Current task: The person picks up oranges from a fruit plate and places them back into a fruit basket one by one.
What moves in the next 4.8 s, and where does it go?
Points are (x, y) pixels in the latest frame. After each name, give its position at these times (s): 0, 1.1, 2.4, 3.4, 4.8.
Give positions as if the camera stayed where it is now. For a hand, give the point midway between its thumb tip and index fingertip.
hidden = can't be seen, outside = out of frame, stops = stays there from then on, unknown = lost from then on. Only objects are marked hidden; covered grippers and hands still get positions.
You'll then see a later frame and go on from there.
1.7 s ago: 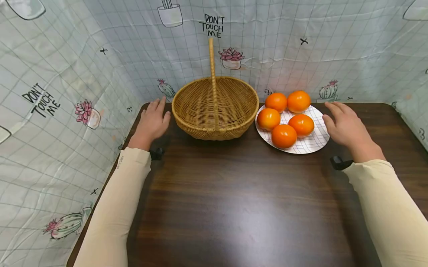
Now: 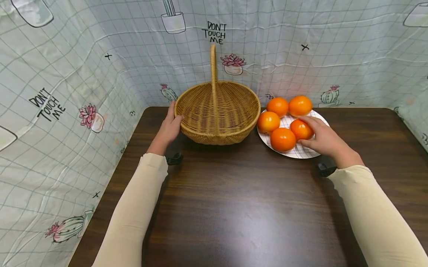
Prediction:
orange: (302, 129) (303, 115) (292, 100) (279, 93) (264, 93)
right hand: (298, 130) (302, 117) (289, 105) (275, 99) (259, 102)

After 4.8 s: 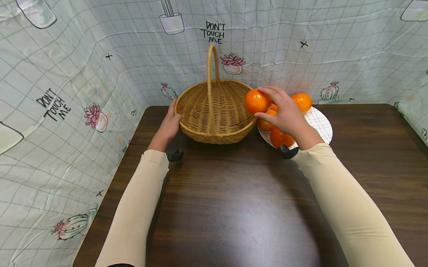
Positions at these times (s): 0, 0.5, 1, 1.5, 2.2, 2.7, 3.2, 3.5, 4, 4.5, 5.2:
orange: (258, 102) (255, 103) (222, 121) stops
orange: (282, 137) (282, 137) (282, 137) (282, 137) (282, 137) (283, 136) (284, 136) (284, 136) (286, 135) (288, 130) (289, 119)
right hand: (258, 103) (260, 103) (269, 108) (277, 120) (279, 129) (278, 134) (278, 136) (279, 136) (281, 135) (282, 130) (283, 120)

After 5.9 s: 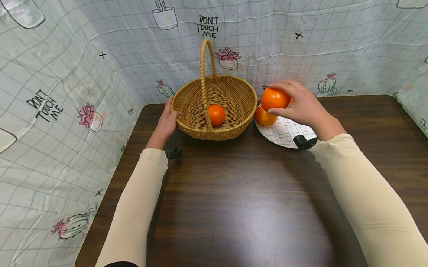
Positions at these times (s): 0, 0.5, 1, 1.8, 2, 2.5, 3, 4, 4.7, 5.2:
orange: (276, 99) (265, 94) (256, 94) (220, 117) stops
orange: (265, 116) (265, 116) (265, 116) (265, 116) (265, 116) (265, 116) (265, 116) (265, 114) (266, 114) (272, 109)
right hand: (270, 100) (260, 94) (250, 96) (248, 97) (250, 98) (258, 100) (264, 108) (262, 115) (265, 116) (270, 111)

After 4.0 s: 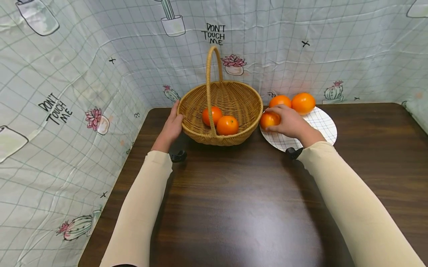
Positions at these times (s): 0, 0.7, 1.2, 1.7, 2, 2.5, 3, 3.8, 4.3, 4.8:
orange: (270, 120) (272, 120) (277, 115) (279, 108) (278, 102) (266, 97) (254, 99) (226, 108) stops
right hand: (267, 121) (270, 122) (275, 118) (277, 110) (274, 106) (264, 101) (252, 103) (257, 106) (266, 107) (269, 105)

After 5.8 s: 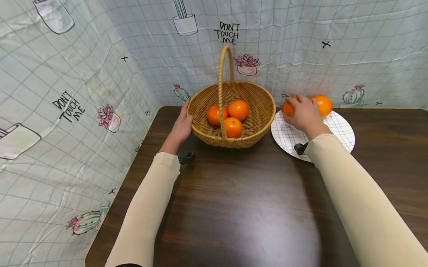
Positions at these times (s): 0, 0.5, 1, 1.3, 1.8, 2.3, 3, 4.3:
orange: (292, 108) (292, 108) (290, 105) (292, 103) (293, 97) (284, 94) (267, 101) (247, 126)
right hand: (285, 107) (286, 109) (286, 107) (288, 105) (289, 99) (282, 96) (266, 102) (283, 108)

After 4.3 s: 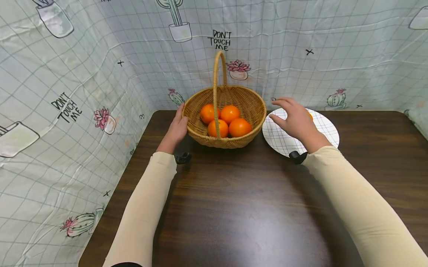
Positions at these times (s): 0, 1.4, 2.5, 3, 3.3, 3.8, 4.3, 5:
orange: (308, 116) (299, 118) (297, 113) (290, 109) (286, 104) (277, 97) (267, 94) (257, 100)
right hand: (273, 110) (297, 117) (295, 112) (289, 107) (285, 104) (275, 96) (266, 94) (256, 100)

